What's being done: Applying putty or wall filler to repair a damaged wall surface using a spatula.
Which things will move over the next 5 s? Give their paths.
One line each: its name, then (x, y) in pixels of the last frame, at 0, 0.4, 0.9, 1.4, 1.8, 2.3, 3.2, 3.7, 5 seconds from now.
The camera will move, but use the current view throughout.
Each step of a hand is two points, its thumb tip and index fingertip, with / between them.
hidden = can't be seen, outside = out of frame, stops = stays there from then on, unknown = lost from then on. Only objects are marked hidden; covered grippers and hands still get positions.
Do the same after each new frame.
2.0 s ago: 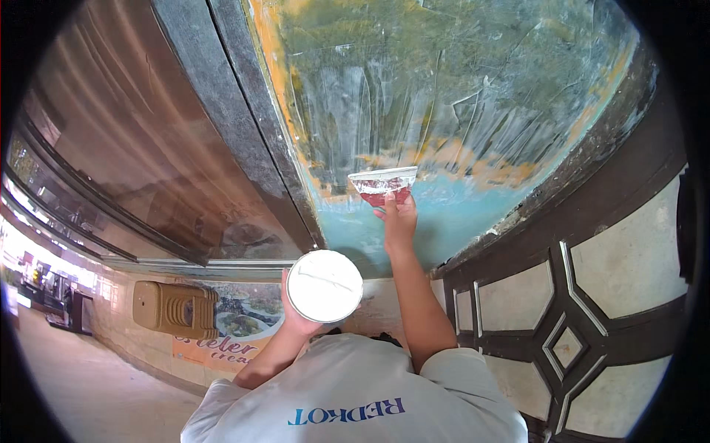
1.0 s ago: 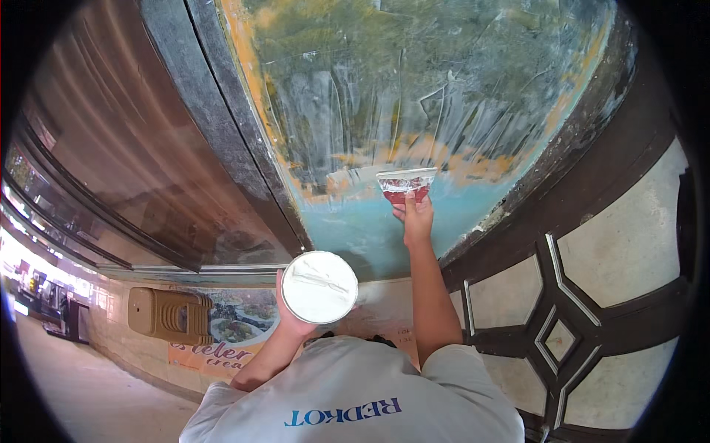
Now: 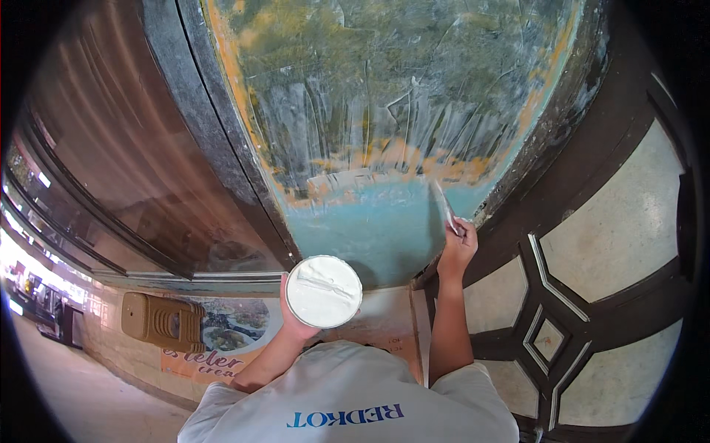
red putty scraper: (446, 207) (434, 217) (414, 225) (414, 198) (410, 194) (404, 223) (406, 204) (388, 221) (352, 199)
round tub of white putty: (324, 291) (317, 288) (315, 281) (315, 281) (314, 280) (325, 278) (333, 287) (324, 288) (284, 288)
left hand: (283, 273)/(324, 260) (275, 269)/(318, 256) (273, 261)/(316, 250) (277, 260)/(318, 251) (275, 261)/(313, 250) (287, 257)/(328, 249) (290, 269)/(330, 256) (279, 274)/(317, 257) (248, 273)/(284, 260)
right hand: (447, 224)/(453, 219) (447, 230)/(452, 213) (432, 233)/(445, 214) (412, 210)/(415, 200) (407, 194)/(407, 197) (405, 227)/(405, 226) (409, 211)/(406, 208) (392, 226)/(387, 223) (355, 215)/(350, 210)

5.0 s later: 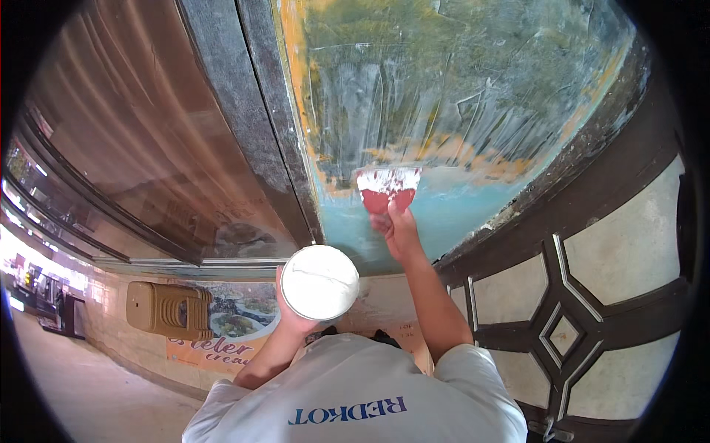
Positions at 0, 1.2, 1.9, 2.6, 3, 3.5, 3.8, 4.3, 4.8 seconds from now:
red putty scraper: (388, 188) (481, 203) (386, 244) (394, 223) (399, 241) (353, 197) (352, 202) (359, 211) (415, 239)
round tub of white putty: (319, 282) (369, 279) (382, 268) (359, 264) (336, 262) (304, 272) (287, 277) (288, 271) (315, 272)
left hand: (280, 267)/(320, 253) (326, 260)/(369, 244) (339, 251)/(379, 231) (314, 247)/(361, 231) (291, 249)/(330, 231) unknown
right hand: (392, 206)/(384, 200) (484, 216)/(485, 204) (403, 245)/(408, 236) (407, 233)/(411, 228) (399, 256)/(399, 247) (354, 211)/(349, 208) (351, 209)/(350, 209) (360, 216)/(357, 216) (416, 250)/(415, 245)

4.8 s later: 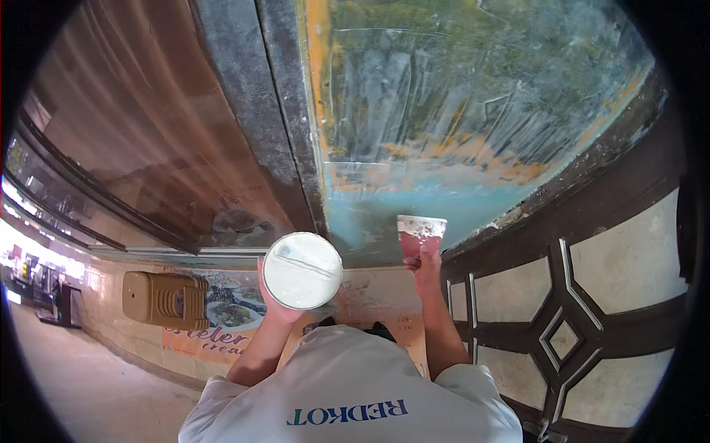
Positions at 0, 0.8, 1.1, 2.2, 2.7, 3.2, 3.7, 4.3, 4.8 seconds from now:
red putty scraper: (420, 235) (444, 245) (456, 236) (492, 184) (475, 203) (488, 192) (477, 203) (483, 199) (452, 199)
round tub of white putty: (320, 269) (369, 271) (371, 273) hidden (388, 269) (391, 276) (399, 277) (387, 280) (376, 282)
right hand: (421, 246)/(420, 240) (458, 252)/(462, 240) (467, 245)/(466, 233) (491, 191)/(492, 184) (477, 208)/(473, 207) (488, 199)/(486, 195) (480, 207)/(476, 203) (482, 209)/(477, 203) (450, 215)/(443, 210)

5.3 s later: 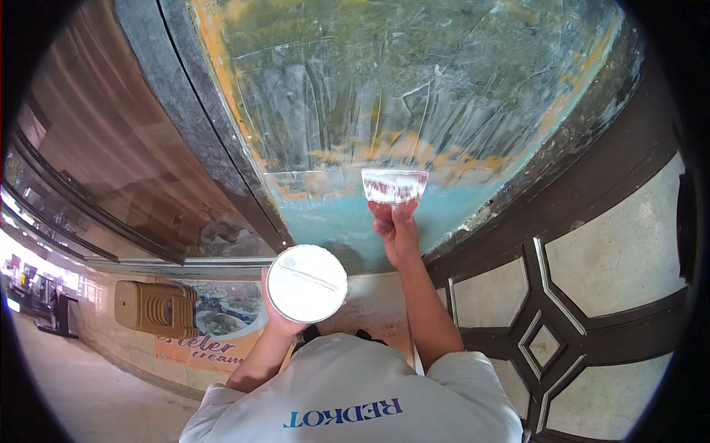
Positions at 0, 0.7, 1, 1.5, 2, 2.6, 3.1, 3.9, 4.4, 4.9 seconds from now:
red putty scraper: (394, 190) (344, 215) (325, 189) (314, 206) (320, 220) (336, 236) (379, 222) (424, 220) (451, 211) (466, 204)
round tub of white putty: (307, 284) (273, 286) (258, 286) (253, 284) (263, 283) (277, 289) (316, 282) (370, 271) (388, 268) (391, 271)
left hand: (264, 266)/(308, 250) (230, 274)/(268, 254) (218, 275)/(255, 256) (215, 269)/(248, 254) (225, 265)/(262, 253) (240, 276)/(273, 259) (276, 262)/(313, 250) (332, 247)/(369, 239) (349, 246)/(387, 237) (353, 250)/(388, 239)
right hand: (395, 209)/(386, 202) (352, 223)/(339, 222) (328, 209)/(317, 210) (319, 218)/(312, 224) (327, 228)/(323, 234) (346, 241)/(342, 245) (384, 234)/(381, 237) (432, 228)/(427, 229) (459, 222)/(451, 220) (473, 215)/(464, 212)

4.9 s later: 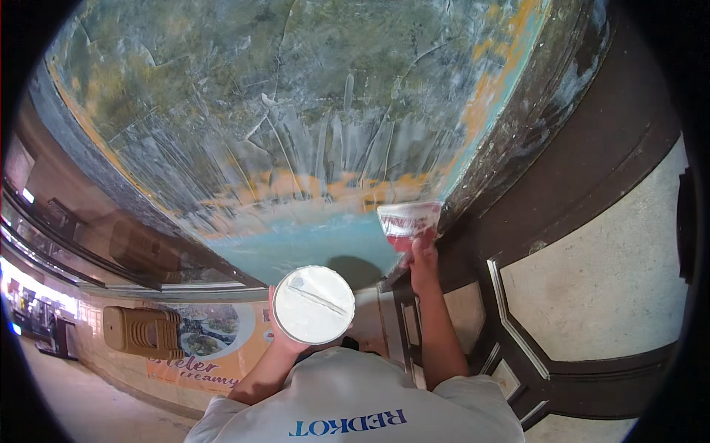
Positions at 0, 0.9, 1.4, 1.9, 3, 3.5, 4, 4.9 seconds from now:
red putty scraper: (408, 224) (396, 223) (363, 214) (338, 214) (287, 232) (211, 270) (218, 285) (228, 283)
round tub of white putty: (314, 305) (317, 309) (294, 316) (272, 316) (221, 307) (247, 289) (246, 295) (257, 289)
left hand: (270, 286)/(312, 271) (274, 292)/(315, 276) (250, 301)/(289, 282) (230, 297)/(271, 281) (185, 294)/(217, 275) (206, 269)/(246, 252) (208, 277)/(245, 263) (219, 268)/(258, 255)
right hand: (415, 236)/(407, 233) (403, 237)/(395, 236) (371, 233)/(364, 236) (344, 232)/(336, 233) (294, 248)/(300, 245) (224, 276)/(220, 267) (232, 292)/(224, 282) (243, 285)/(237, 275)

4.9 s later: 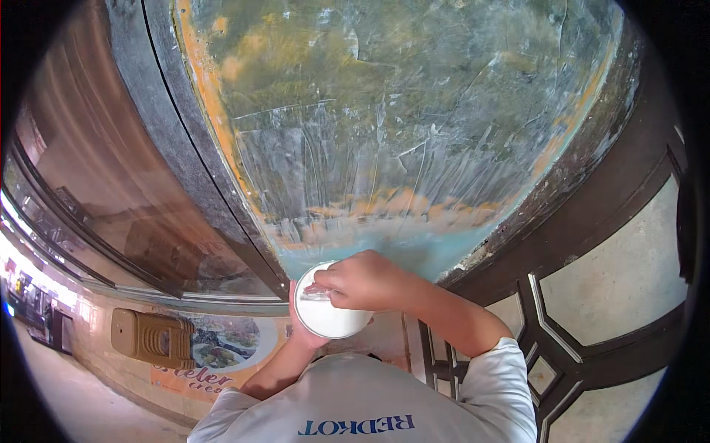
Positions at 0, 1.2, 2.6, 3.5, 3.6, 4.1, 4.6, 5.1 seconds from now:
red putty scraper: (317, 292) (322, 289) (314, 248) (301, 165) (310, 170) (305, 179) (311, 210) (344, 244)
round tub of white putty: (334, 300) (335, 296) (294, 290) (280, 302) (276, 305) stops
left hand: (294, 279)/(336, 267) (291, 277)/(335, 263) (250, 274)/(290, 255) (238, 286)/(282, 272) (235, 288)/(279, 273) (235, 290)/(278, 277) unknown
right hand: (337, 295)/(327, 285) (342, 292)/(330, 285) (322, 253)/(323, 241) (307, 185)/(304, 180) (310, 192)/(307, 189) (310, 203)/(307, 199) (317, 225)/(317, 220) (347, 260)/(346, 252)

